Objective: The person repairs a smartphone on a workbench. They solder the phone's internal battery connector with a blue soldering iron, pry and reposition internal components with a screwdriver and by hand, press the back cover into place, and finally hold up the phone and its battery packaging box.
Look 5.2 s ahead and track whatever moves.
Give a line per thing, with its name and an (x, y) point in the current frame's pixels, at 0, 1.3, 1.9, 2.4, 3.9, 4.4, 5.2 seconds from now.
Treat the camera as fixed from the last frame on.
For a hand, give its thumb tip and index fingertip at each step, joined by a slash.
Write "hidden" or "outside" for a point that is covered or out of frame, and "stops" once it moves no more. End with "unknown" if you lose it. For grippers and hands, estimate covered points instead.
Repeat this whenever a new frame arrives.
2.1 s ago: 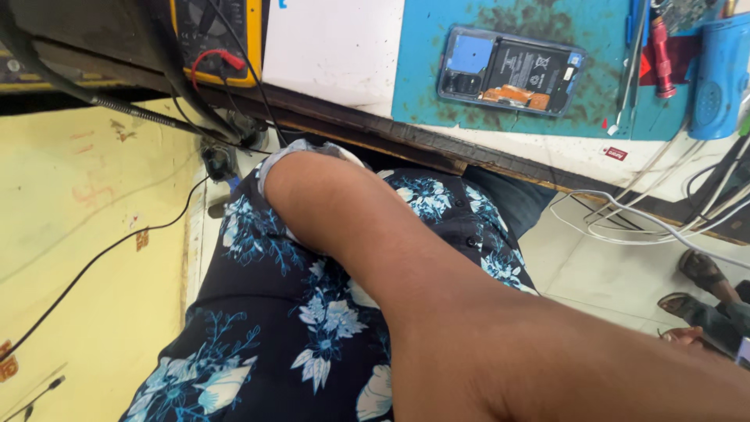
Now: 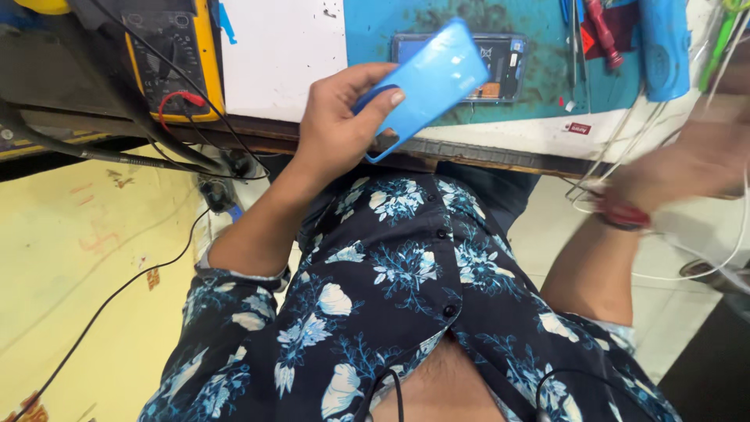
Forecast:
blue phone back cover: (422, 89) (451, 67) (451, 67) (452, 66) (470, 67) (474, 68) (454, 65)
left hand: (399, 92)/(406, 71) (406, 107)/(404, 24) (399, 105)/(397, 29) (405, 96)/(415, 15) (467, 104)/(479, 36) (464, 104)/(476, 36) (414, 105)/(415, 46)
right hand: (653, 108)/(727, 63) (466, 108)/(474, 63) (460, 102)/(462, 67) (488, 102)/(504, 53) (496, 101)/(504, 67) (498, 109)/(504, 101) (465, 113)/(482, 69)

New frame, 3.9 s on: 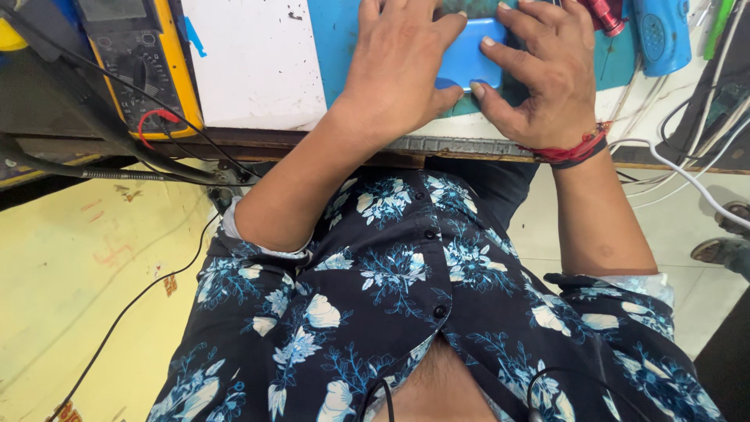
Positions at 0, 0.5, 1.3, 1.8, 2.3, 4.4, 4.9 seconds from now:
smartphone: (445, 55) (448, 55) (438, 55) (441, 38) (452, 69) (403, 120) (404, 117)
blue phone back cover: (455, 54) (460, 54) (437, 53) (441, 35) hidden hidden hidden
left hand: (455, 93)/(461, 20) (453, 93)/(458, 20) (402, 99)/(396, 37) (411, 72)/(404, 15) (406, 92)/(418, 74) (404, 105)/(415, 93) (407, 100)/(418, 91)
right hand: (486, 87)/(490, 50) (488, 95)/(493, 87) (453, 102)/(466, 55) (486, 52)/(467, 33) (491, 53)/(494, 37) unknown

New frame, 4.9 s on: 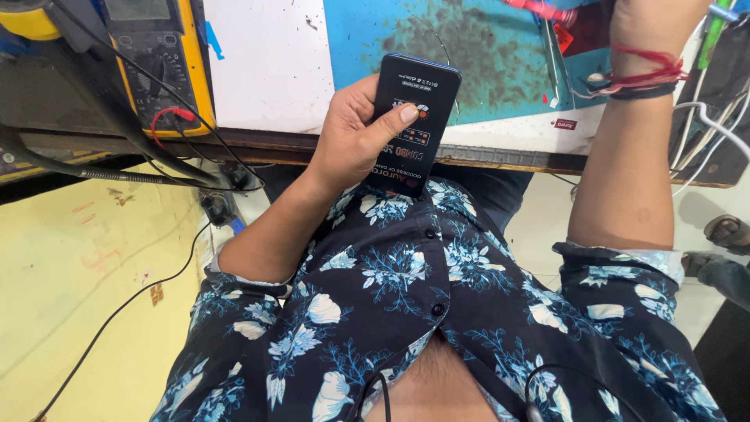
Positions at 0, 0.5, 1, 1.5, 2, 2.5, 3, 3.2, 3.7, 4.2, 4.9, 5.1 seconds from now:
smartphone: (409, 125) (412, 124) (398, 118) (415, 128) (392, 146) (450, 163) (441, 112) (436, 116) (430, 120) (433, 120) (456, 115) (458, 119)
orange rubber band: hidden hidden (487, 42) (465, 74) (496, 92) (535, 115) (506, 116) (497, 118) (487, 122) (484, 120) (510, 122) (511, 127)
left hand: (413, 110)/(423, 101) (414, 107)/(424, 95) (402, 109)/(409, 89) (416, 128)/(431, 109) (391, 146)/(401, 134) (440, 164)/(455, 149) (439, 121)/(453, 100) (433, 120)/(445, 99) (428, 118)/(433, 107) (424, 114)/(432, 106) (430, 118)/(446, 100) (436, 121)/(451, 104)

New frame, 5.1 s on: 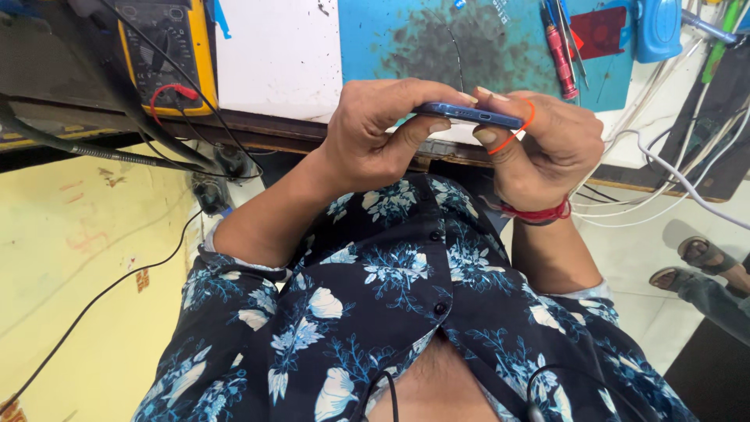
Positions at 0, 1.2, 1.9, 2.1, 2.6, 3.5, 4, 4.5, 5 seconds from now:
smartphone: (466, 116) (421, 62) (416, 136) (401, 108) (417, 90) (445, 94) (453, 107) (463, 123) (459, 100)
orange rubber band: (518, 128) (493, 42) (446, 115) (440, 74) (430, 27) (407, 46) (421, 146) hidden hidden
left hand: (444, 116)/(461, 99) (423, 50)/(439, 27) (418, 120)/(427, 108) (425, 82)/(445, 71) (408, 46)/(428, 36) (394, 70)/(400, 34) (428, 112)/(440, 76) (444, 124)/(453, 104) (436, 103)/(444, 86)
right hand: (476, 126)/(493, 93) (585, 83)/outside (465, 95)/(442, 64) (481, 71)/(484, 60) (465, 83)/(471, 46) (480, 104)/(476, 72) (475, 112)/(485, 94) (469, 131)/(481, 104) (461, 110)/(474, 81)

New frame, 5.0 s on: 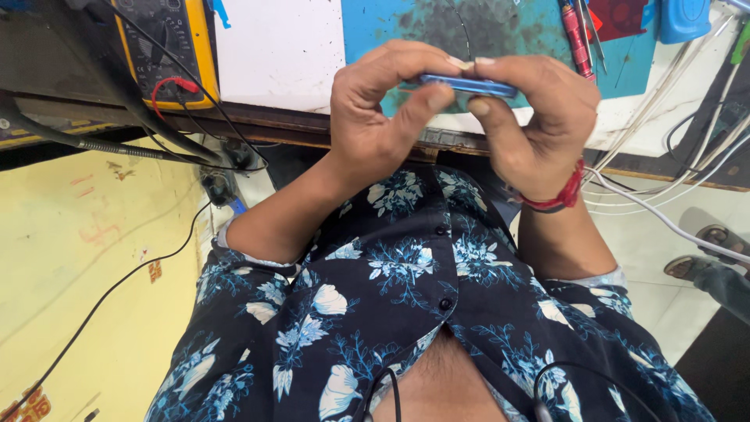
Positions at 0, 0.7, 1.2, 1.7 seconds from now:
smartphone: (468, 88) (463, 93) (439, 29) (431, 46)
orange rubber band: hidden hidden (436, 99) (424, 126)
left hand: (443, 91)/(451, 73) (450, 95)/(449, 74) (437, 23)/(439, 4) outside/(468, 35)
right hand: (470, 98)/(484, 67) (489, 94)/(481, 72) (481, 49)/(476, 10) (440, 94)/(428, 88)

